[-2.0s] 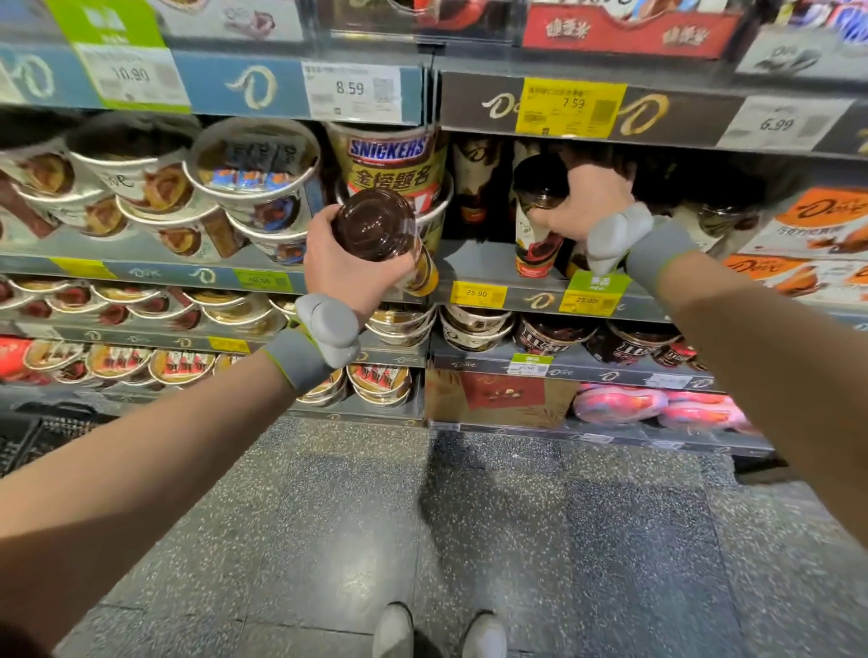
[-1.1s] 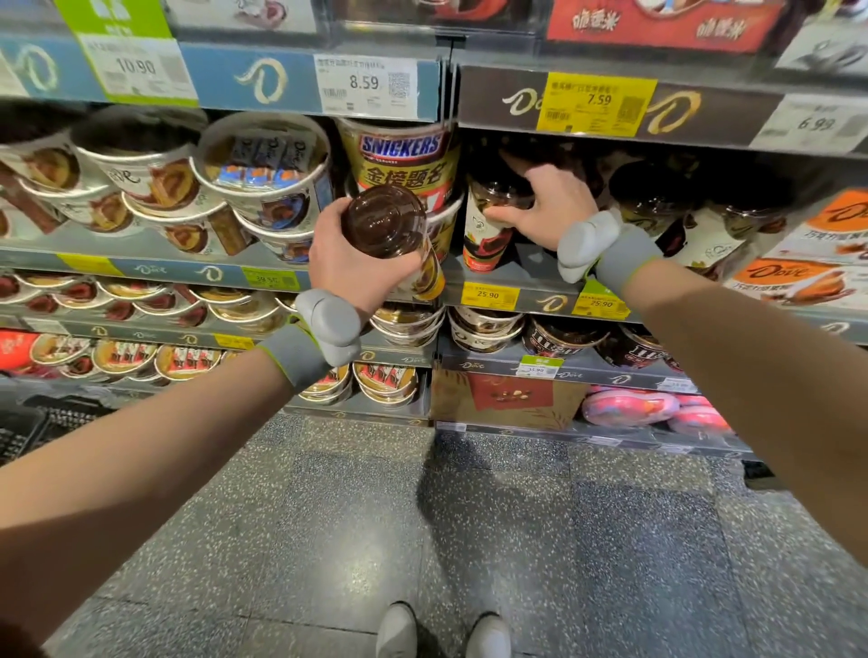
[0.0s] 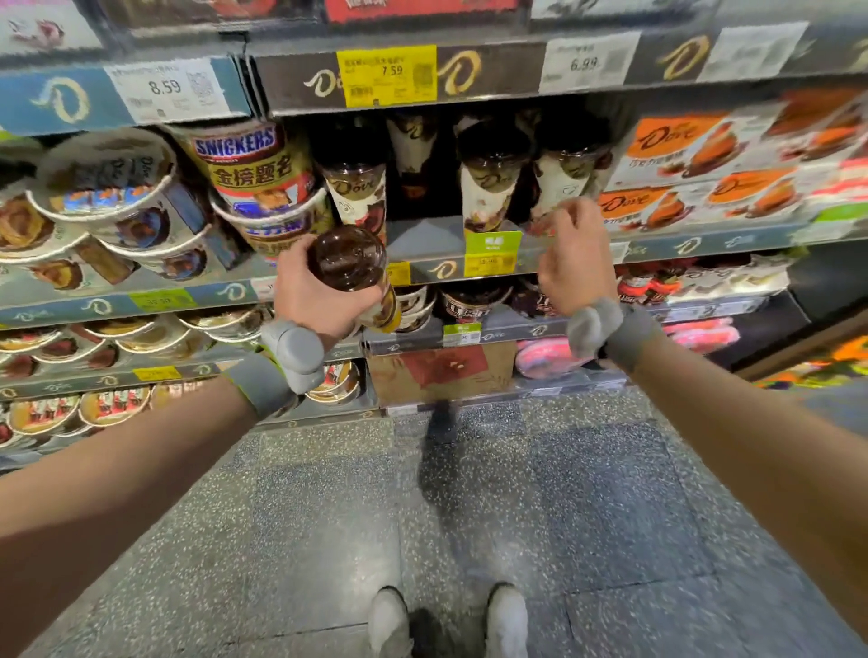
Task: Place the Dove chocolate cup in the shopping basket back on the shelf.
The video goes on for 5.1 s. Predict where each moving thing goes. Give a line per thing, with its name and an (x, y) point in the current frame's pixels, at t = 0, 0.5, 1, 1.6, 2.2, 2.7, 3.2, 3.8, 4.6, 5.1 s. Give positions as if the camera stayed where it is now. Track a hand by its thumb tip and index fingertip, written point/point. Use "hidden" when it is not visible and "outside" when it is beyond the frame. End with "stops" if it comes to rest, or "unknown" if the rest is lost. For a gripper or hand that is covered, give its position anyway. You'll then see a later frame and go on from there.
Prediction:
Dove chocolate cup with yellow base: (355, 271) (417, 272) (419, 267) (392, 260) (367, 263) (302, 268) (283, 262) (278, 256) (290, 251) (306, 260)
Dove chocolate cup with pale green label: (567, 165) (566, 176) (563, 183) (563, 177) (573, 199) (430, 184) (414, 193) (412, 194) (423, 190) (431, 179)
left hand: (383, 283)/(324, 237) (450, 281)/(387, 236) (451, 272)/(388, 226) (419, 270)/(358, 225) (402, 270)/(339, 232) (330, 275)/(282, 240) (310, 269)/(253, 234) (304, 266)/(253, 232) (321, 258)/(269, 227) (337, 265)/(280, 234)
right hand: (558, 251)/(550, 228) (594, 189)/(588, 142) (575, 215)/(585, 174) (572, 204)/(582, 144) (555, 225)/(585, 140) (416, 201)/(432, 124) (403, 208)/(422, 151) (403, 195)/(419, 145) (448, 196)/(437, 147) (483, 177)/(510, 155)

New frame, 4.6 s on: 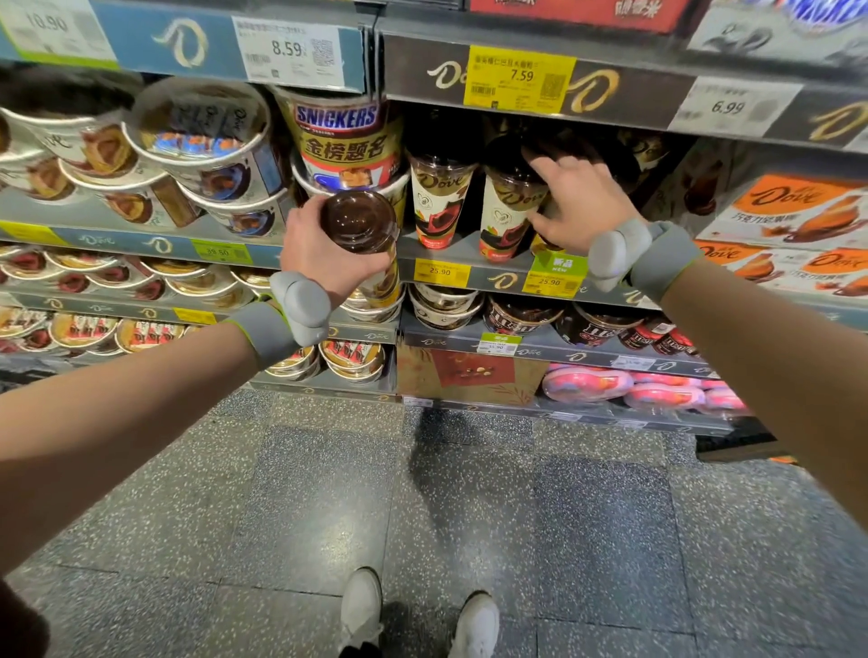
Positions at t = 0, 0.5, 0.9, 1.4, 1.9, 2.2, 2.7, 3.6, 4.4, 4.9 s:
Dove chocolate cup with yellow base: (364, 235) (376, 247) (387, 243) (407, 235) (489, 248) (617, 240) (713, 202) (667, 217) (653, 223) (653, 223)
Dove chocolate cup with brown and gold label: (584, 201) (575, 206) (591, 205) (612, 201) (679, 188) (679, 188) hidden hidden (613, 211) (610, 209)
left hand: (396, 250)/(348, 206) (410, 261)/(356, 215) (423, 259)/(369, 212) (443, 252)/(393, 207) (523, 257)/(475, 187) (670, 267)/(615, 192) (746, 244)/(714, 171) (696, 243)/(672, 190) (600, 217)/(623, 141) (587, 208)/(628, 141)
right hand: (534, 211)/(534, 157) (574, 198)/(607, 180) (584, 202)/(604, 174) (597, 207)/(619, 186) (701, 222)/(680, 185) (722, 266)/(715, 240) (721, 283)/(709, 252) (764, 247)/(748, 196) (707, 220)/(705, 214) (723, 214)/(714, 191)

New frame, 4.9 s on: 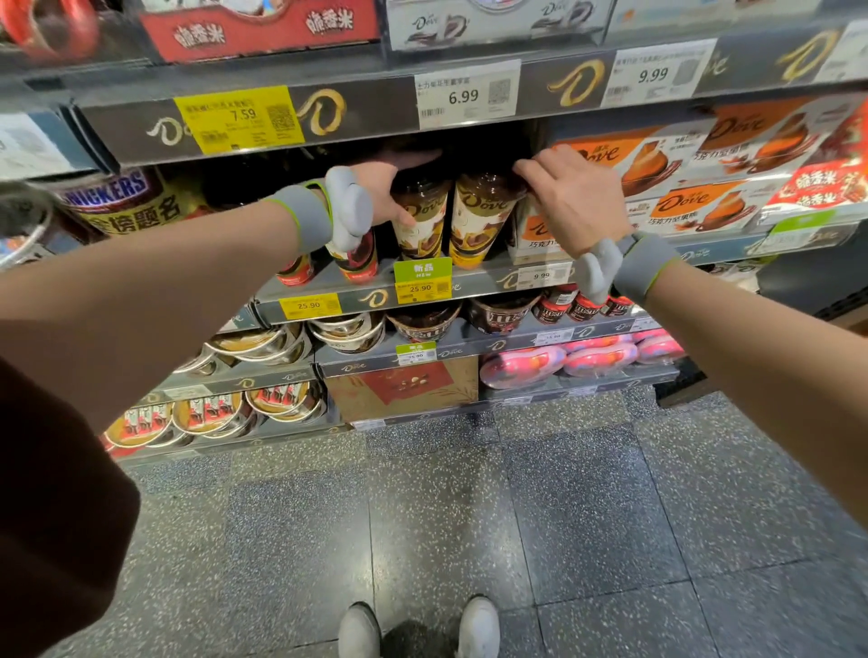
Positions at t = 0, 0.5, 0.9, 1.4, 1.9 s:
left hand: (413, 213)/(432, 138) (422, 223)/(432, 147) (421, 223)/(427, 148) (422, 222)/(410, 167) (416, 221)/(416, 159)
right hand: (540, 189)/(522, 170) (493, 215)/(496, 157) (490, 205)/(501, 178) (503, 199)/(513, 179) (506, 204)/(511, 187)

